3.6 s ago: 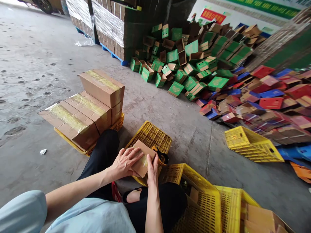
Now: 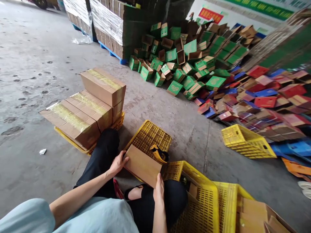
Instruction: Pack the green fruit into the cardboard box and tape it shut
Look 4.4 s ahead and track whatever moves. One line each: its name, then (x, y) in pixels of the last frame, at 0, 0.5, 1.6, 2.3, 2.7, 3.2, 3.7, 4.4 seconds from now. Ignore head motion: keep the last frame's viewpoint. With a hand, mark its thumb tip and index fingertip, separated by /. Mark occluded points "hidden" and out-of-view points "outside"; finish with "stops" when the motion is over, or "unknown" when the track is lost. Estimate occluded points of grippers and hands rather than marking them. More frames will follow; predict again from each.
left hand: (128, 156)/(128, 152) (136, 174)/(136, 157) (128, 176)/(134, 158) (126, 177)/(133, 162) (126, 175)/(133, 159) (131, 180)/(138, 166) (124, 169)/(130, 156) (124, 172)/(130, 158)
right hand: (160, 172)/(159, 168) (142, 171)/(150, 166) (137, 170)/(142, 163) (135, 161)/(135, 154) (143, 175)/(146, 166) (143, 176)/(148, 167) (135, 174)/(141, 165) (140, 178)/(146, 170)

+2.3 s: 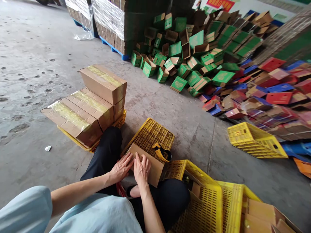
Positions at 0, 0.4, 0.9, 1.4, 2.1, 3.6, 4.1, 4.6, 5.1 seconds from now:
left hand: (127, 175)/(135, 160) (128, 173)/(134, 158) (133, 179)/(139, 164) (126, 167)/(132, 155) (125, 171)/(132, 157) (134, 162)/(133, 148) (138, 166)/(143, 158) (133, 161)/(133, 149) (134, 171)/(141, 164)
right hand: (137, 160)/(136, 153) (145, 174)/(148, 165) (145, 175)/(150, 166) (137, 173)/(142, 164) (142, 177)/(148, 169) (162, 172)/(163, 166) (140, 164)/(142, 157) (156, 175)/(161, 169) (137, 173)/(140, 164)

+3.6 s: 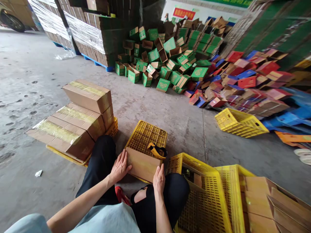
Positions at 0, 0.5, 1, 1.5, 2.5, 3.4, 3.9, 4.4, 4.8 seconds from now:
small taped cardboard box: (142, 165) (141, 165) (142, 165) (140, 166) (140, 162) (139, 163) (138, 156) (145, 161) (147, 162)
left hand: (131, 164)/(127, 151) (135, 168)/(138, 159) (129, 164)/(127, 152) (131, 174)/(137, 165) (124, 167)/(126, 155) (123, 167)/(120, 152) (135, 162)/(137, 146) (151, 184)/(157, 169) (146, 173)/(149, 159)
right hand: (158, 167)/(159, 163) (136, 165)/(138, 158) (153, 172)/(158, 166) (135, 174)/(137, 165) (133, 170)/(136, 161) (149, 172)/(154, 166) (151, 168)/(152, 164) unknown

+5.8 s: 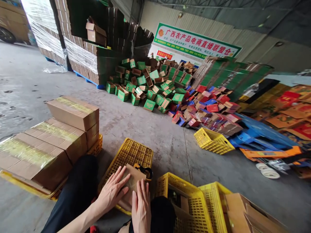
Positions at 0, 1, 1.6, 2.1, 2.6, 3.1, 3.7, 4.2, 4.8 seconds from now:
small taped cardboard box: (131, 185) (131, 186) (133, 190) (123, 187) (124, 186) (123, 188) stops
left hand: (126, 187)/(131, 174) (120, 176)/(122, 178) (119, 180)/(116, 181) (105, 183)/(104, 173) (111, 189)/(112, 176) (115, 196)/(118, 181) (116, 192)/(116, 177) (108, 190)/(112, 177) (118, 204)/(122, 186)
right hand: (133, 193)/(138, 180) (127, 190)/(137, 177) (136, 201)/(149, 184) (139, 197)/(142, 187) (132, 194)/(139, 187) (123, 194)/(125, 184) (123, 197)/(128, 187) (129, 203)/(135, 192) (121, 197)/(125, 185)

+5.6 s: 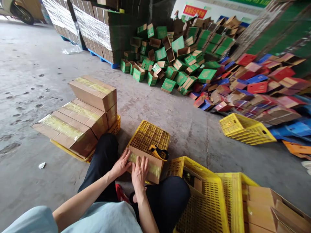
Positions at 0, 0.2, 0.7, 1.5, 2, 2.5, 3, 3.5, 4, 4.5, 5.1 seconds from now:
small taped cardboard box: (143, 164) (144, 164) (143, 165) (145, 166) (144, 159) (156, 171) (151, 166) (149, 159) (148, 159) stops
left hand: (130, 161)/(130, 150) (129, 161)/(130, 150) (131, 162)/(133, 153) (129, 155)/(130, 153) (148, 167)/(149, 151) (152, 171)/(152, 158) (145, 165)/(148, 154) (143, 159)/(148, 151) (142, 155)/(146, 147) (141, 157)/(145, 147) (137, 152)/(143, 146)
right hand: (135, 163)/(138, 157) (133, 160)/(134, 154) (134, 160)/(134, 154) (153, 172)/(159, 168) (154, 171)/(154, 162) (169, 177)/(168, 169) (160, 171)/(165, 164) (144, 165)/(147, 154) (143, 160)/(147, 149) (141, 162)/(148, 151) (133, 167)/(140, 153)

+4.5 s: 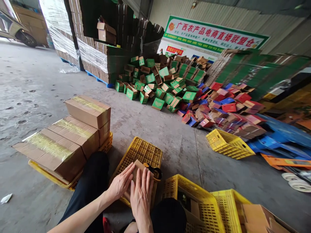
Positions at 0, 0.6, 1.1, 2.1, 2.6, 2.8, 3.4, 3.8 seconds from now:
left hand: (132, 175)/(136, 164) (128, 170)/(134, 164) (130, 171)/(134, 163) (137, 198)/(141, 177) (136, 196)/(140, 176) stops
right hand: (132, 181)/(139, 169) (123, 189)/(131, 171) (129, 185)/(130, 172) (138, 199)/(141, 188) (143, 186)/(152, 173) (144, 188)/(151, 174) (147, 177)/(148, 169) (147, 175)/(147, 169)

